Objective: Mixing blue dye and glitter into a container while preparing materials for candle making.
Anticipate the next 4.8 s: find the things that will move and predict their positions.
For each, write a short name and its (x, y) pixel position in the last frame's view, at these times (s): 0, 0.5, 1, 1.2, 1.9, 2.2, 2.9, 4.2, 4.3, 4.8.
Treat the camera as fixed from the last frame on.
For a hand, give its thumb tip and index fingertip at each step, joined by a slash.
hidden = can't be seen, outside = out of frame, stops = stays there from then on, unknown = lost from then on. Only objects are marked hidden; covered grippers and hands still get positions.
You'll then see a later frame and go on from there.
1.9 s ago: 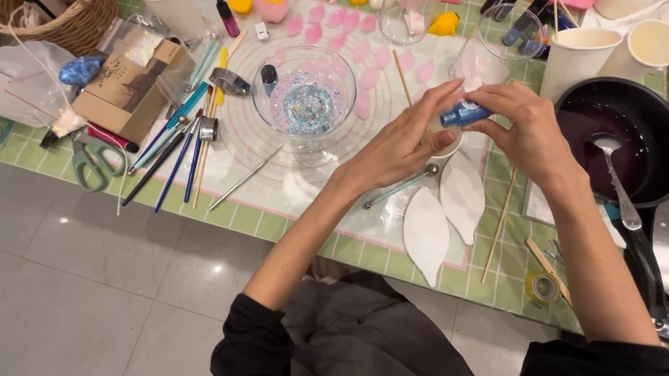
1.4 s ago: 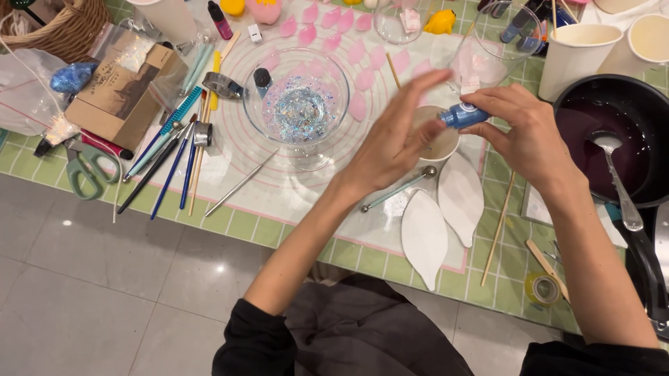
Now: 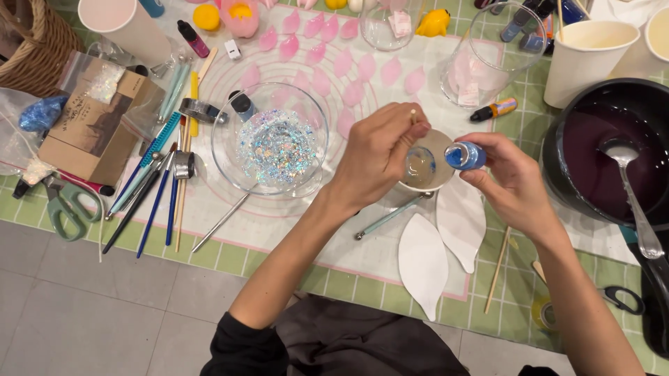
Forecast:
wooden stirring stick: (414, 117) (444, 125) (435, 135) (422, 117) (427, 110) (431, 111) (434, 107) (409, 125) (409, 124) (406, 129)
left hand: (421, 128)/(420, 126) (439, 141)/(441, 137) (437, 143)/(439, 129) (428, 125)/(421, 118) (433, 114)/(425, 110) (447, 111)/(436, 114) (439, 113)/(428, 113) (424, 128)/(416, 129) stops

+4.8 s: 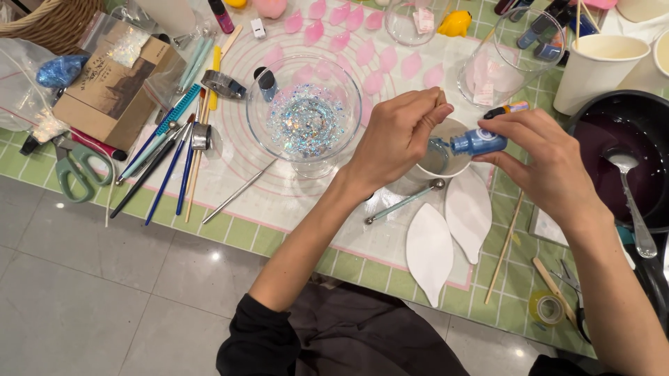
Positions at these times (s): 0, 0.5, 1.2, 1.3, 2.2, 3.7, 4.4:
small blue glitter bottle: (479, 142) (480, 143) (477, 142) (476, 144) (479, 141) (496, 148) (499, 154)
wooden stirring stick: (436, 103) (438, 99) (436, 100) (435, 100) (434, 100) (475, 107) (480, 105)
left hand: (447, 107)/(437, 110) (448, 107)/(439, 107) (445, 108)/(435, 112) (445, 107)/(434, 111) (445, 108)/(436, 108) (476, 123)/(467, 119) (486, 109)/(465, 111)
right hand: (480, 160)/(484, 123) (486, 161)/(488, 123) (480, 161)/(478, 122) (480, 162)/(476, 122) (489, 156)/(484, 120) (487, 160)/(501, 144) (412, 176)/(445, 128)

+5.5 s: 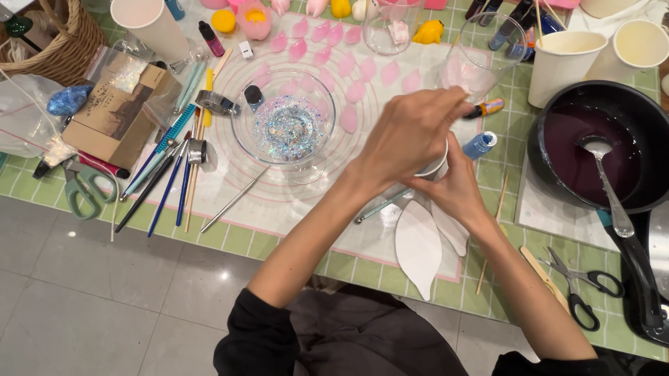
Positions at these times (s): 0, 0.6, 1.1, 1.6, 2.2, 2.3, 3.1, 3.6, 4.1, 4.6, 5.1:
wooden stirring stick: (462, 98) (456, 103) (447, 102) (451, 108) (470, 107) (475, 125) (446, 108) (445, 102) (460, 94) (456, 100) (441, 99)
left hand: (466, 108)/(460, 100) (466, 109)/(451, 111) (447, 113)/(437, 112) (452, 119)/(440, 117) (469, 117)/(460, 111) (477, 137)/(472, 127) (448, 119)/(443, 106) (441, 110)/(437, 109) (467, 103)/(456, 103) (463, 112)/(453, 110) (443, 111)/(431, 108)
right hand: (403, 178)/(428, 123) (404, 178)/(427, 126) (401, 181)/(425, 130) (405, 186)/(425, 129) (407, 183)/(424, 127) (413, 182)/(419, 149) (404, 184)/(423, 130) (401, 184)/(420, 129) (405, 180)/(417, 135) (403, 182)/(420, 125) (401, 186)/(416, 132)

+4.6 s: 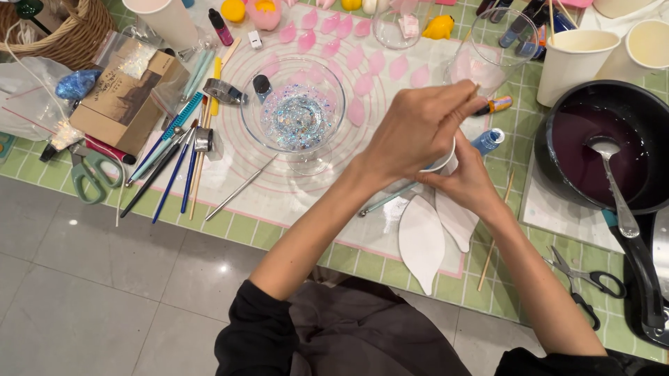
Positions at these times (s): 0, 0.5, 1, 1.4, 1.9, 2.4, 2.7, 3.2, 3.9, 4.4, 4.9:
wooden stirring stick: (473, 92) (457, 91) (451, 102) (459, 115) (462, 119) (419, 132) (421, 136) (411, 138) (423, 130) (437, 131) (437, 136)
left hand: (479, 104)/(469, 102) (459, 103)/(446, 100) (452, 112)/(444, 108) (466, 125)/(457, 117) (464, 128)/(452, 128) (430, 134)/(424, 130) (425, 146)/(424, 138) (421, 142)/(419, 139) (433, 133)/(425, 132) (438, 137)/(431, 134) (438, 145)/(437, 139)

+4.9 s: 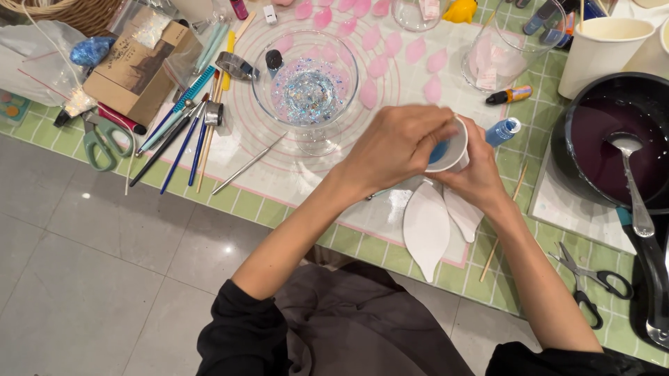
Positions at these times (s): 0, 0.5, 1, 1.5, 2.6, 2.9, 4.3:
wooden stirring stick: (447, 121) (420, 120) (426, 137) (462, 107) (455, 105) (452, 103) (443, 134)
left hand: (448, 130)/(448, 125) (435, 122)/(428, 121) (436, 130)/(427, 130) (465, 111)/(457, 106) (454, 118)/(444, 116) (443, 113)/(448, 105) (437, 146)/(442, 132)

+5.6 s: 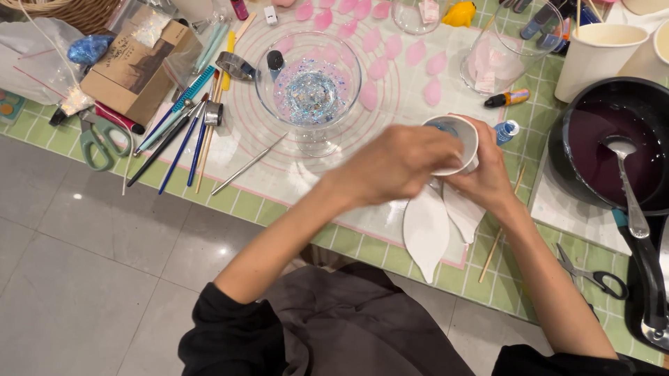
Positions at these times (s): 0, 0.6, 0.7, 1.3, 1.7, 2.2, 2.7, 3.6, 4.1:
white paper mixing cup: (451, 144) (447, 149) (448, 149) (448, 149) (447, 151) (448, 154) (453, 132) (463, 134) (463, 134)
wooden stirring stick: (454, 157) (448, 129) (453, 136) (448, 136) (453, 139) (464, 135) (484, 85) (481, 81) (472, 81)
left hand: (448, 166)/(448, 158) (448, 139)/(446, 129) (446, 148)/(450, 141) (445, 144)/(452, 133) (448, 152)/(451, 144) (457, 145)/(459, 141) (484, 103)/(484, 89) (483, 97)/(479, 90) (474, 93)/(469, 84)
right hand: (431, 172)/(453, 119) (426, 173)/(450, 125) (426, 174)/(448, 121) (424, 173)/(450, 122) (426, 178)/(446, 121) (425, 174)/(448, 122) (429, 165)/(454, 111) (498, 148)/(520, 127) (493, 153)/(493, 111)

